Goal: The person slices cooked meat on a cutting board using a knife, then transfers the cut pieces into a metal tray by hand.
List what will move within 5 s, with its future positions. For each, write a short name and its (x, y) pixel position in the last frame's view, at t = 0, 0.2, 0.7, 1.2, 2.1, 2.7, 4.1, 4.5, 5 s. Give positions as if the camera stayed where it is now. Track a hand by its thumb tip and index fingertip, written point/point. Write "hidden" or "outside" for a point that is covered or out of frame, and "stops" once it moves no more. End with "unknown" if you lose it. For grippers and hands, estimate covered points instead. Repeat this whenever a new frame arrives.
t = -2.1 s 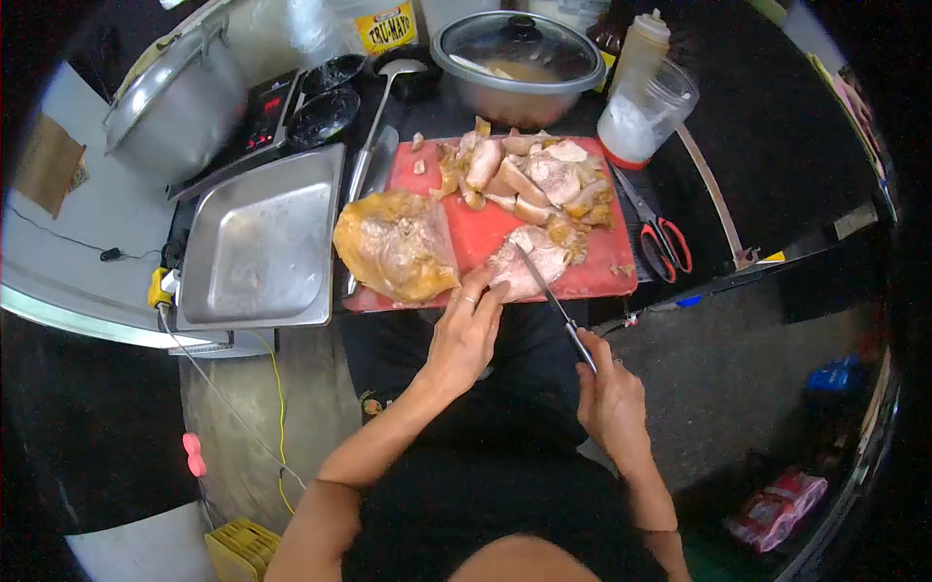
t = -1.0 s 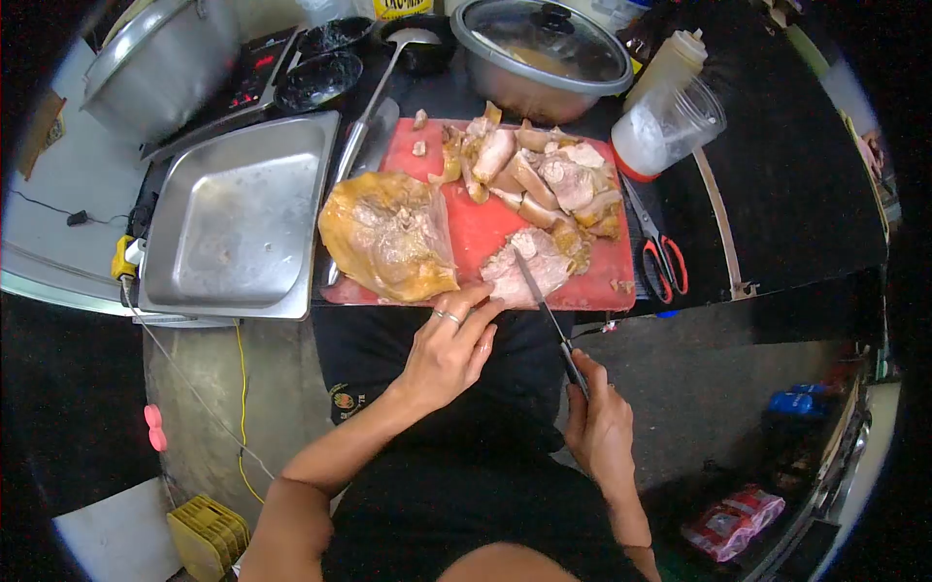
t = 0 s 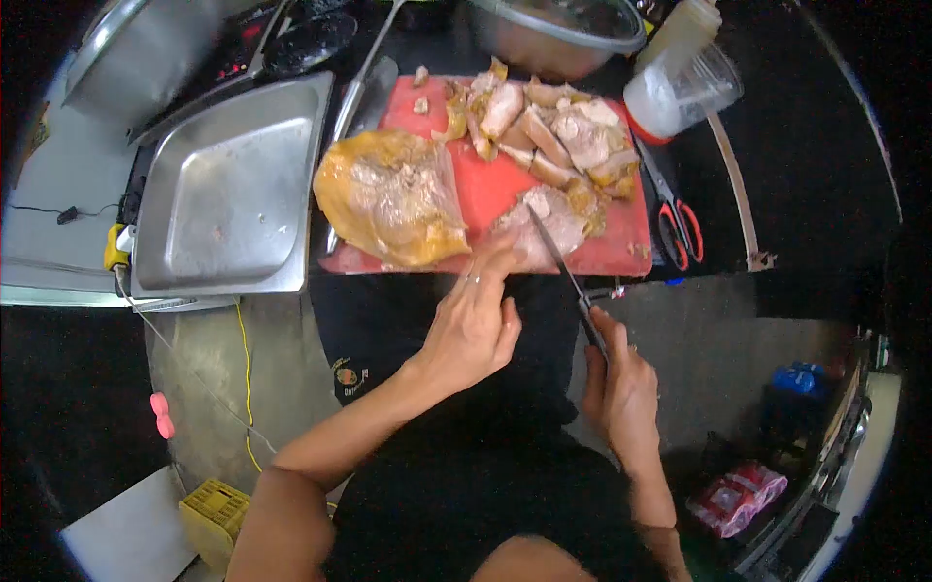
black-handled knife: (571, 284) (572, 286) (556, 295) (560, 293) (557, 294) (568, 282) (658, 296) (666, 291) (624, 301)
meat piece with browned skin: (585, 207) (585, 207) (585, 207) (585, 207) (585, 207) (585, 207) (601, 190) (617, 179) (513, 96)
left hand: (503, 300)/(511, 247) (522, 276)/(515, 212) (528, 272)/(513, 238) (519, 274)/(513, 245) (522, 275)/(510, 216) (525, 277)/(516, 218) (604, 216)/(608, 185) (617, 204)/(616, 191) (553, 117)/(535, 112)
right hand: (595, 350)/(597, 309) (594, 353)/(599, 312) (579, 364)/(586, 323) (579, 364)/(587, 324) (577, 366)/(584, 325) (588, 354)/(594, 313) (667, 362)/(676, 332) (672, 359)/(681, 331) (637, 359)/(644, 325)

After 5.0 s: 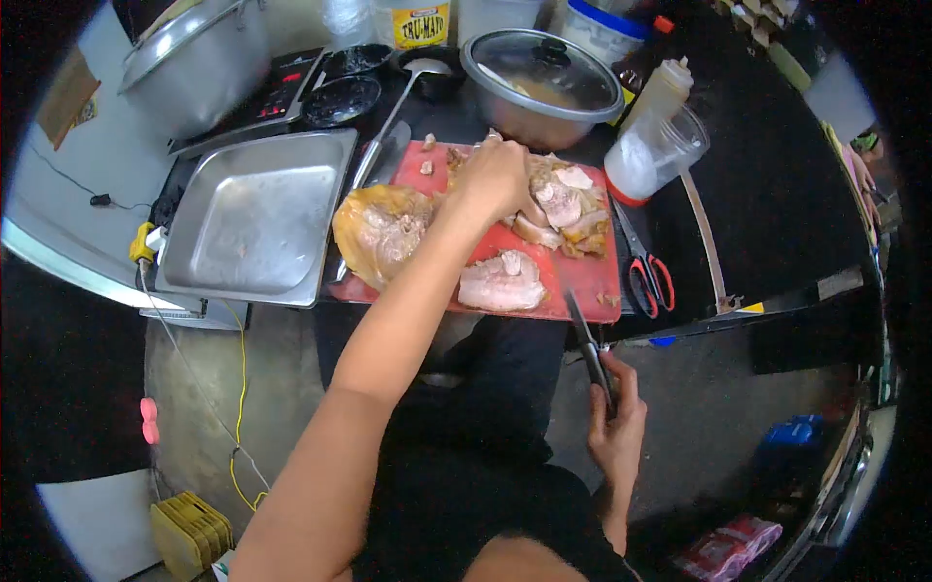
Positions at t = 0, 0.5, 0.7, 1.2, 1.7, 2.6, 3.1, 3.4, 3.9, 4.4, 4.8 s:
black-handled knife: (585, 338) (567, 325) (563, 317) (554, 321) (548, 320) (545, 317) (545, 320) (542, 317) (530, 290) (535, 299) (546, 325)
pale slab of cooked meat: (501, 284) (522, 274) (523, 269) (521, 271) (519, 269) (514, 264) (520, 270) (520, 268) (518, 266) (519, 270) (506, 271)
meat piece with browned skin: (502, 163) (522, 171) stops
left hand: (529, 181)/(516, 177) (513, 305)/(510, 258) (522, 297)/(514, 253) (525, 298)/(511, 257) (526, 311)/(507, 250) (508, 307)/(491, 239) (521, 304)/(516, 265) (520, 299)/(515, 266) (517, 302)/(513, 267) (517, 301)/(513, 269) (518, 291)/(505, 250)
right hand: (597, 390)/(603, 359) (579, 381)/(589, 350) (572, 376)/(584, 344) (566, 382)/(574, 347) (560, 381)/(567, 345) (559, 381)/(566, 346) (557, 381)/(565, 344) (556, 385)/(561, 347) (545, 347)/(550, 305) (542, 348)/(549, 310) (558, 385)/(564, 351)

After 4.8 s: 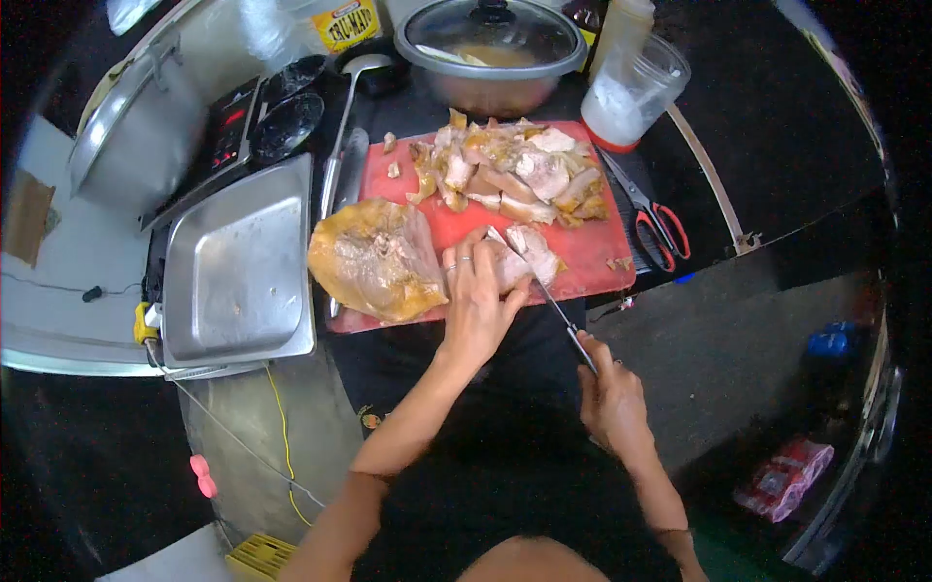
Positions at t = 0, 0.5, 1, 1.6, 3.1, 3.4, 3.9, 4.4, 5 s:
black-handled knife: (558, 310) (540, 323) (542, 316) (517, 289) (636, 324) (615, 333) (590, 300) (621, 292) (623, 314)
left hand: (520, 280)/(495, 242) (503, 305)/(487, 273) (502, 302)/(488, 276) (502, 301)/(487, 273) (534, 259)/(550, 240) (490, 209)/(514, 204) (430, 173)/(465, 153) (516, 263)/(494, 186) (481, 256)/(512, 239)
right hand: (584, 370)/(583, 334) (574, 385)/(571, 345) (581, 383)/(574, 344) (549, 346)/(539, 308) (656, 376)/(658, 346) (639, 382)/(640, 351) (646, 325)/(630, 298) (659, 333)/(652, 299) (659, 364)/(654, 332)

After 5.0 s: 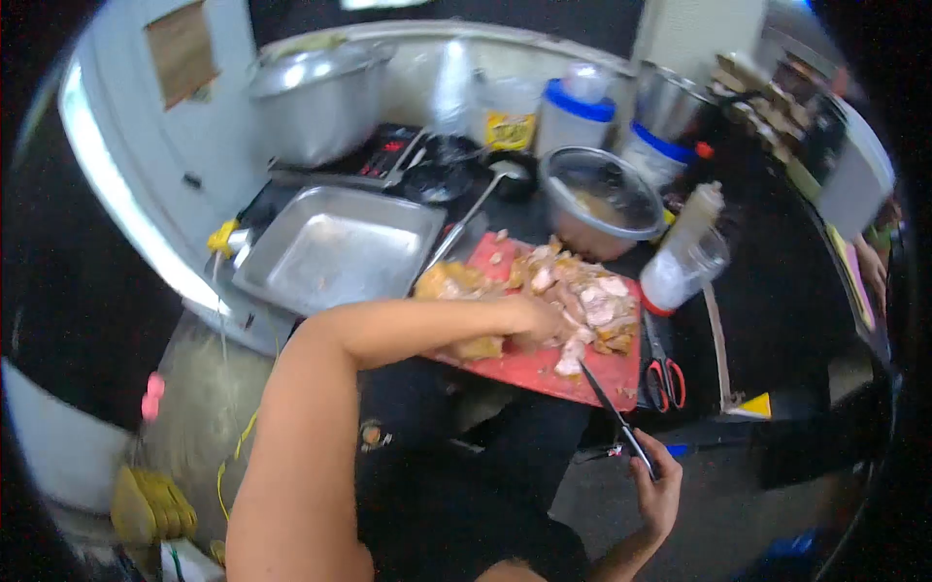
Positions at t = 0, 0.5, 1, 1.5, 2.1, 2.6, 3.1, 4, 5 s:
black-handled knife: (617, 418) (627, 420) (636, 404) (633, 403) (631, 404) (640, 405) (645, 411) (637, 405) (624, 392)
small meat slice with skin edge: (571, 358) (571, 358) (571, 358) (575, 358) (569, 335) (377, 282) hidden hidden hidden
left hand: (530, 346)/(556, 344) (530, 317)/(556, 313) (377, 244)/(384, 239) (571, 382)/(582, 360) (560, 356)/(575, 336) (396, 259)/(406, 241) (558, 295)/(590, 275) (587, 328)/(614, 312) (497, 250)/(503, 234)
right hand: (632, 463)/(636, 438) (637, 468)/(646, 440) (636, 454)/(647, 427) (638, 456)/(649, 429) (635, 451)/(645, 424) (642, 443)/(654, 418) (642, 457)/(656, 432) (638, 450)/(652, 422) (630, 433)/(641, 411)

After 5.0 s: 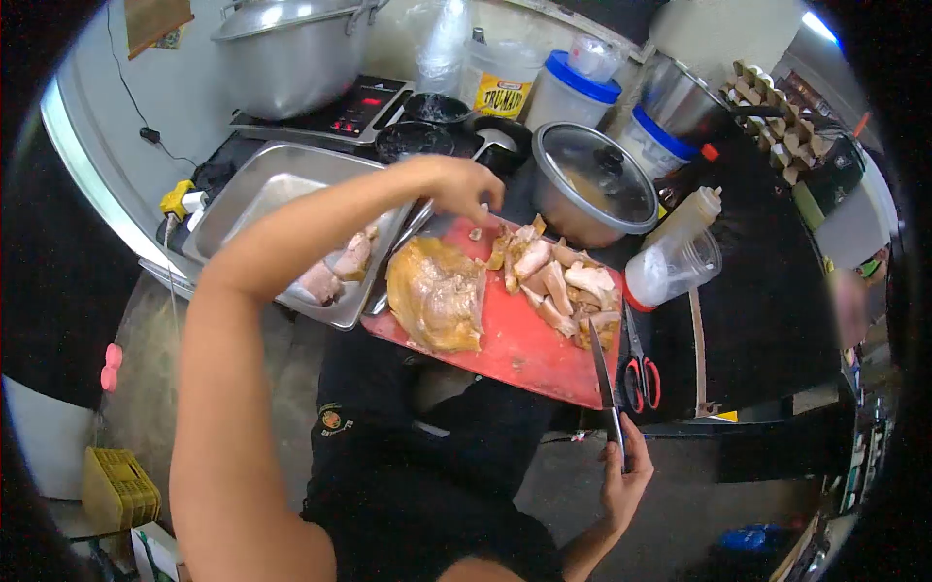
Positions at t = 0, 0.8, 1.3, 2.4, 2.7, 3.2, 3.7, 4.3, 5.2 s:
black-handled knife: (607, 396) (593, 390) (605, 403) (630, 404) (619, 409) (612, 398) (611, 399) (619, 409) (610, 400)
left hand: (482, 228)/(490, 211) (517, 276)/(550, 250) (473, 211)/(512, 182) (578, 311)/(607, 277) (576, 301)/(612, 282) (511, 230)/(527, 205) (471, 214)/(484, 192) (514, 273)/(537, 258) (403, 194)/(418, 189)
right hand: (611, 440)/(623, 417) (606, 443)/(613, 418) (613, 450)/(621, 425) (628, 454)/(642, 428) (622, 457)/(635, 430) (617, 451)/(625, 425) (614, 446)/(627, 419) (620, 454)/(632, 431) (616, 444)/(627, 418)

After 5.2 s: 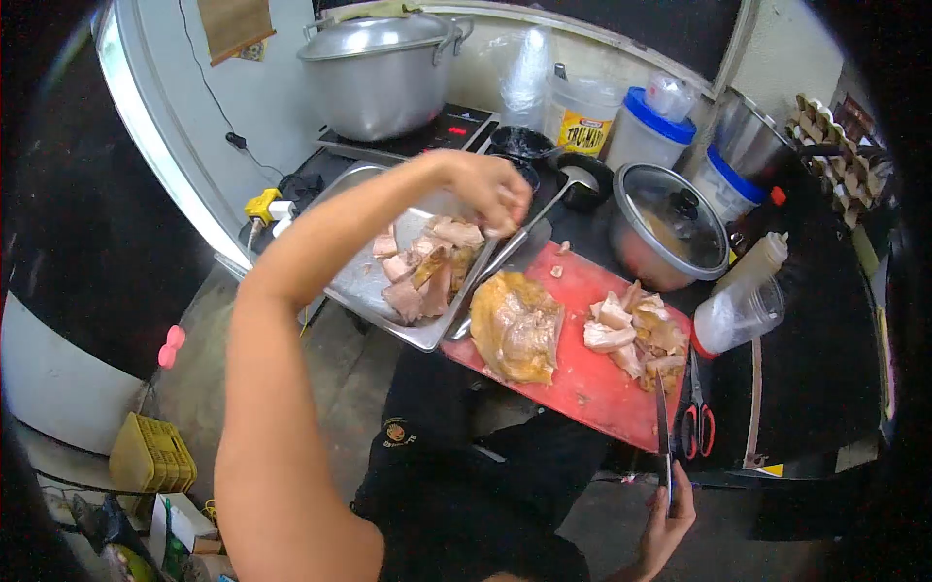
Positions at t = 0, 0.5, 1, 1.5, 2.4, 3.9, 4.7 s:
black-handled knife: (664, 444) (666, 447) (671, 457) (674, 449) (686, 475) (682, 461) (672, 443)
left hand: (492, 229)/(506, 225) (553, 270)/(568, 256) (600, 348)/(638, 286) (569, 273)/(565, 265) (639, 362)/(671, 343) (655, 352)/(674, 338) (431, 221)/(441, 208)
right hand: (662, 487)/(676, 463) (661, 493)/(676, 468) (665, 498)/(680, 477) (670, 495)/(682, 472) (675, 516)/(693, 497) (678, 507)/(691, 483) (670, 492)/(685, 466)

